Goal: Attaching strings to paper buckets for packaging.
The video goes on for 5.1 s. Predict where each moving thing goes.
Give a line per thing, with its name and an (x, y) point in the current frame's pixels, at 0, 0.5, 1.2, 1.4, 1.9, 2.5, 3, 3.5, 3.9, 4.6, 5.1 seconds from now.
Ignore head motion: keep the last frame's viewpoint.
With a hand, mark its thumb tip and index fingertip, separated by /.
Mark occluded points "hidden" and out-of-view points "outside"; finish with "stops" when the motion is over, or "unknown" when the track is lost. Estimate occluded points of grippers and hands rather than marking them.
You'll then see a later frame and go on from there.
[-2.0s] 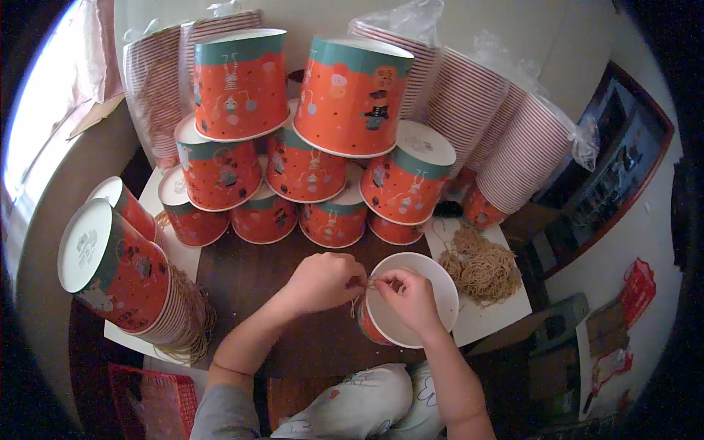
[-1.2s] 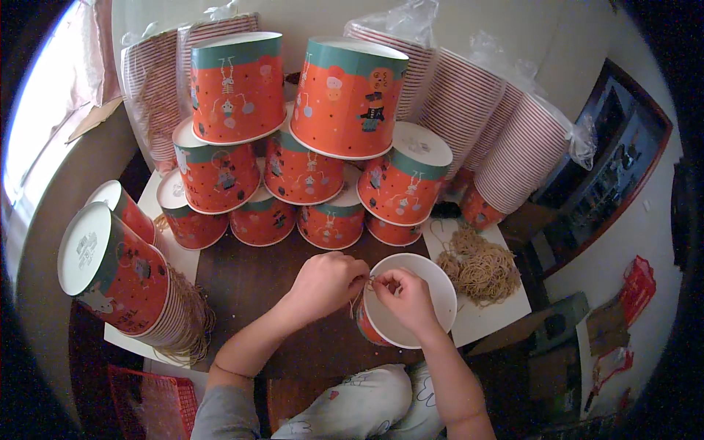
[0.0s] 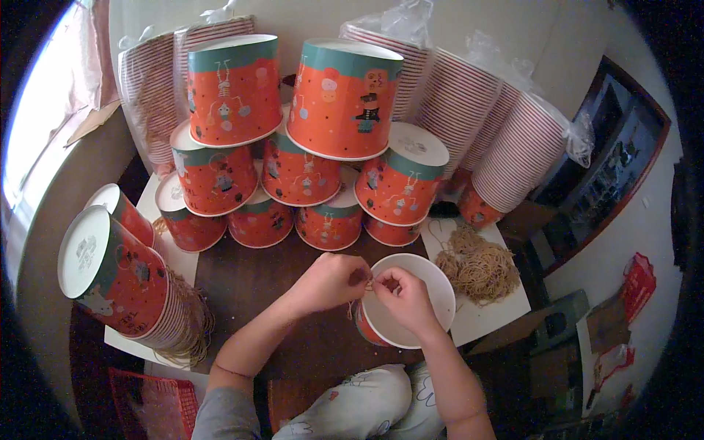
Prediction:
left hand: (362, 285)/(365, 275) (364, 287)/(364, 284) (366, 279)/(369, 283) (366, 280)/(371, 282) (367, 292)/(367, 285) (362, 286)/(363, 284) (363, 284)/(365, 282) (366, 284)/(367, 283) (367, 283)/(367, 283) (366, 277)/(366, 281) (367, 270)/(364, 274)

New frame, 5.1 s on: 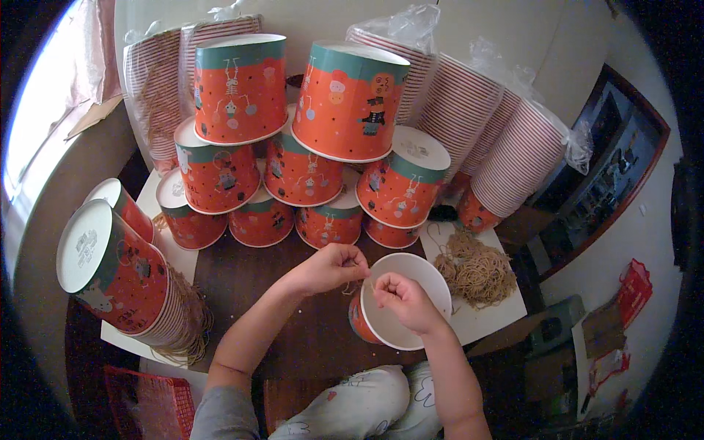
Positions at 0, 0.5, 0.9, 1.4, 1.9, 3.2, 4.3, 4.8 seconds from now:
orange paper bucket with teal band: (399, 302) (393, 301) (393, 306) (395, 304) (397, 298) (383, 305) (391, 303) (389, 305)
piece of brown twine: (371, 284) (380, 287) (392, 294) (412, 292) (442, 256) (408, 269) (384, 282) (392, 302)
left hand: (367, 271)/(364, 274) (363, 285)/(365, 275) (380, 303)/(388, 290) (371, 299)/(372, 294) (351, 308)/(357, 303) (402, 322)/(409, 313) (371, 301)/(359, 291) (349, 306)/(348, 302)
right hand: (374, 293)/(375, 293) (391, 282)/(393, 274) (406, 284)/(407, 275) (460, 274)/(464, 265) (488, 216)/(486, 200) (450, 243)/(448, 230) (393, 278)/(393, 277) (391, 305)/(389, 298)

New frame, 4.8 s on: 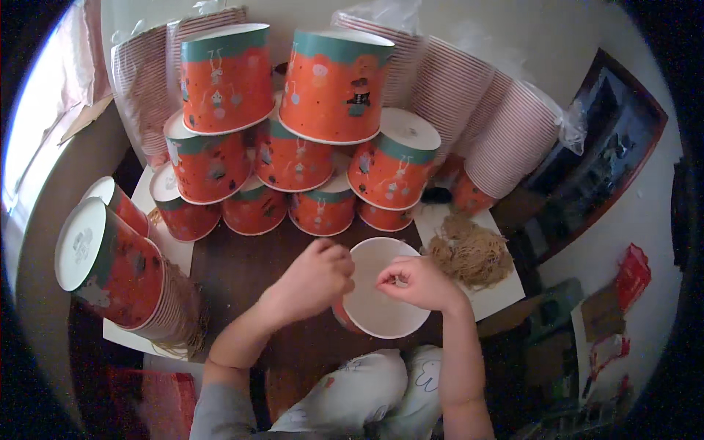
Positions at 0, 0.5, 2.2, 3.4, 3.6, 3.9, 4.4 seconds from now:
orange paper bucket with teal band: (382, 288) (378, 277) (382, 264) (394, 257) (394, 261) stops
piece of brown twine: (385, 285) (388, 272) (397, 264) (398, 264) (359, 283) (369, 271) (368, 271)
left hand: (341, 291)/(340, 287) (337, 253)/(338, 253) (337, 249)/(338, 249) (344, 279)/(346, 276) (334, 276)/(330, 278) (353, 259)/(356, 256) (363, 277)/(361, 279)
right hand: (384, 288)/(382, 281) (356, 287)/(358, 284) (346, 299)/(351, 295) (359, 284)/(364, 274) (359, 293)/(363, 275) (380, 271)/(377, 264) (378, 272)/(375, 264)

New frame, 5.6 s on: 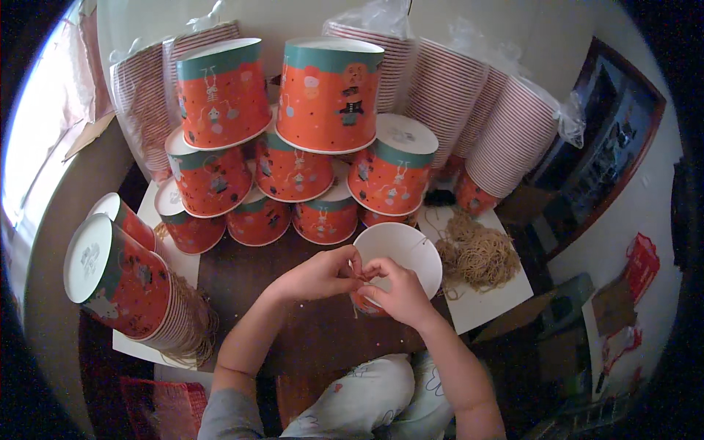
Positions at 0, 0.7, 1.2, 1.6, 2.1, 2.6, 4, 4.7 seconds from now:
piece of brown twine: (361, 286) (361, 282) (359, 283) (361, 281) (365, 277) (367, 276) (368, 274) (362, 277)
left hand: (358, 284)/(355, 272) (352, 282)/(345, 273) (348, 284)/(345, 278) (347, 287)/(344, 282) (355, 275)/(361, 270) (360, 282)/(362, 277) (360, 279)/(365, 278) (354, 259)/(354, 258)
right hand: (359, 289)/(366, 273) (365, 283)/(376, 261) (367, 281)/(376, 264) (365, 282)/(375, 264) (366, 280)/(377, 262) (368, 279)/(379, 263) (374, 273)/(379, 270) (372, 275)/(373, 275)

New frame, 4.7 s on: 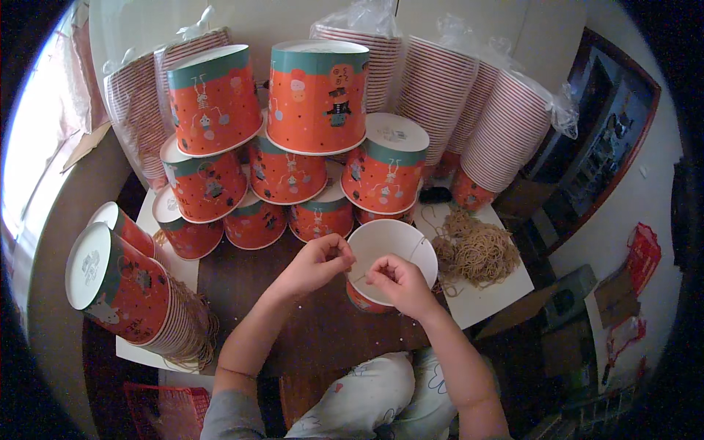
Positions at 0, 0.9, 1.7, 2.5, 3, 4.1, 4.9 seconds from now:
piece of brown twine: (359, 276) (367, 274) (369, 276) (373, 278) (386, 272) (389, 265) (414, 259)
left hand: (350, 259)/(351, 258) (361, 270)/(363, 272) (361, 268)/(362, 268) (363, 280)/(362, 274) (348, 295)/(351, 290) (348, 287)/(350, 279) (339, 285)/(341, 280)
right hand: (369, 274)/(370, 274) (372, 272)/(372, 270) (374, 271)/(375, 273) (377, 270)/(384, 254) (418, 242)/(425, 231) (426, 238)/(430, 230) (439, 233)/(445, 226)

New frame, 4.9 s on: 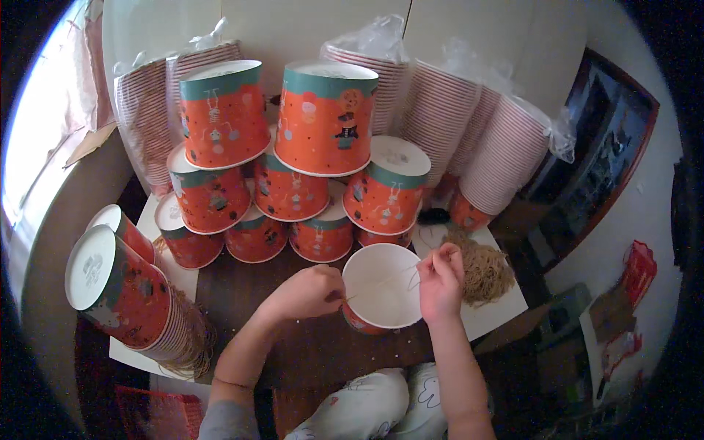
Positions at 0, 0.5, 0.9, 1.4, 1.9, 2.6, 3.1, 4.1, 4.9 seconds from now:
orange paper bucket with teal band: (383, 288) (384, 288) (384, 291) (299, 235) (74, 232) (97, 299) (115, 286) (104, 291) (104, 291)
piece of brown twine: (411, 279) (414, 279) (408, 290) (284, 406) (133, 359) (188, 365) hidden hidden hidden
orange paper bucket with teal band: (326, 119) (326, 119) (326, 119) (326, 119) (326, 119) (326, 119) (326, 119) (352, 116) (345, 323)
left hand: (338, 302)/(340, 297) (346, 302)/(337, 295) (347, 271)/(341, 284) (239, 274)/(224, 272) (62, 273)/(64, 279) (102, 289)/(71, 262) (111, 287)/(95, 285) (283, 109)/(268, 92) (295, 267)/(321, 258)
right hand: (436, 255)/(443, 248) (432, 264)/(439, 257) (415, 282)/(420, 276) (317, 417)/(305, 422) (167, 353)/(157, 345) (246, 409)/(229, 405) (339, 327)/(331, 320) (358, 309)/(353, 298) (387, 309)/(367, 285)

